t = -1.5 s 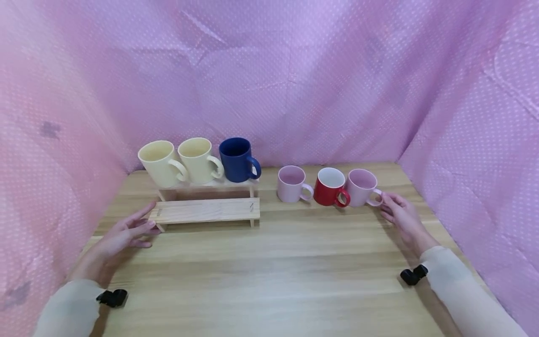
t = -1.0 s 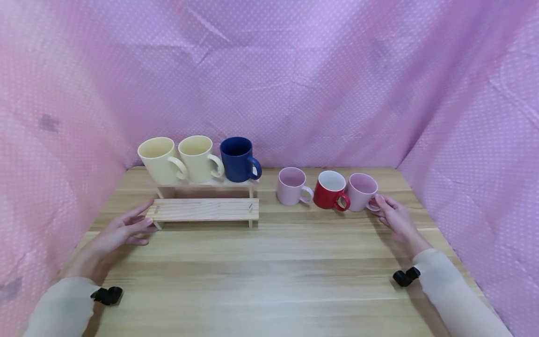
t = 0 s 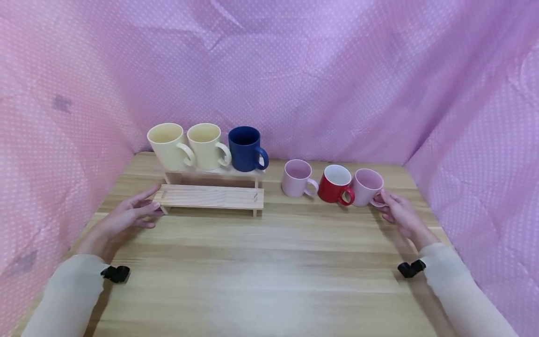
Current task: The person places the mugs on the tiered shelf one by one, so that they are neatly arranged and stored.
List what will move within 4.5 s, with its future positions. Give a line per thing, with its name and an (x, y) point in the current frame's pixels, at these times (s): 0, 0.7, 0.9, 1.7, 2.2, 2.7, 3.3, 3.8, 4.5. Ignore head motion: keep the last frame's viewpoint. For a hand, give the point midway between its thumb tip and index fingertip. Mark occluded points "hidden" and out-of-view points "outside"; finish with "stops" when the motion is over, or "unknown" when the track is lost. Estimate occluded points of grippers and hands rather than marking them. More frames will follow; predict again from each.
pink mug: (366, 187) (367, 188) (369, 190) (375, 186) (376, 169) (342, 163) (302, 169) (250, 178) (188, 185)
right hand: (378, 194) (379, 200) (380, 202) (390, 200) (397, 187) (367, 180) (325, 180) (268, 189) (202, 192)

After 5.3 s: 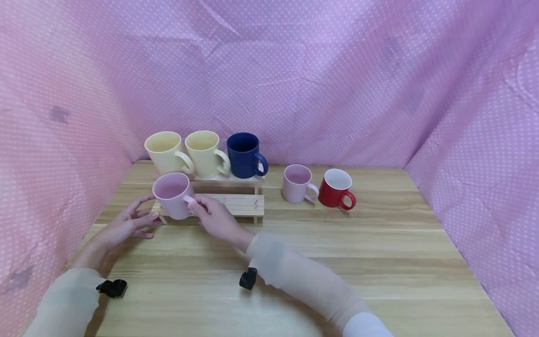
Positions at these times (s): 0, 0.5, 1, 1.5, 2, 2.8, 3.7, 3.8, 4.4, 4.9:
right hand: (182, 207) (178, 209) (179, 209) (196, 208) (269, 208) (355, 187) (348, 194) (347, 197) (346, 202) (346, 202)

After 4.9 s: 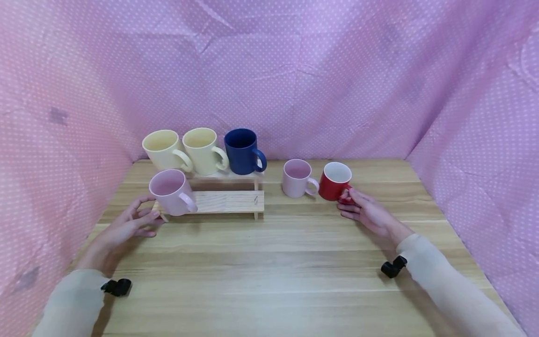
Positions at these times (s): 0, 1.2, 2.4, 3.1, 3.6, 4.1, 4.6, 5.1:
red mug with white interior: (335, 181) (335, 181) (303, 170) (245, 183) (216, 194) (211, 192) stops
right hand: (346, 196) (344, 196) (319, 194) (261, 202) (227, 206) (224, 207) stops

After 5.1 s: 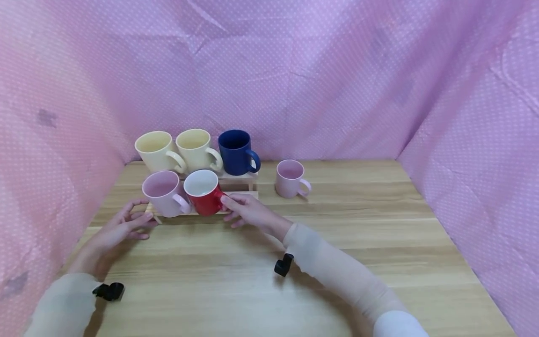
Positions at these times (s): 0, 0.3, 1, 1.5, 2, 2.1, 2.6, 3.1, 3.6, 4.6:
pink mug: (290, 178) (290, 178) (290, 178) (290, 178) (286, 174) (287, 173) (289, 173) (285, 175) (284, 175) (237, 186)
right hand: (216, 205) (226, 204) (307, 180) (313, 183) (300, 191) (298, 192) (298, 193) (297, 192) (296, 189) (262, 200)

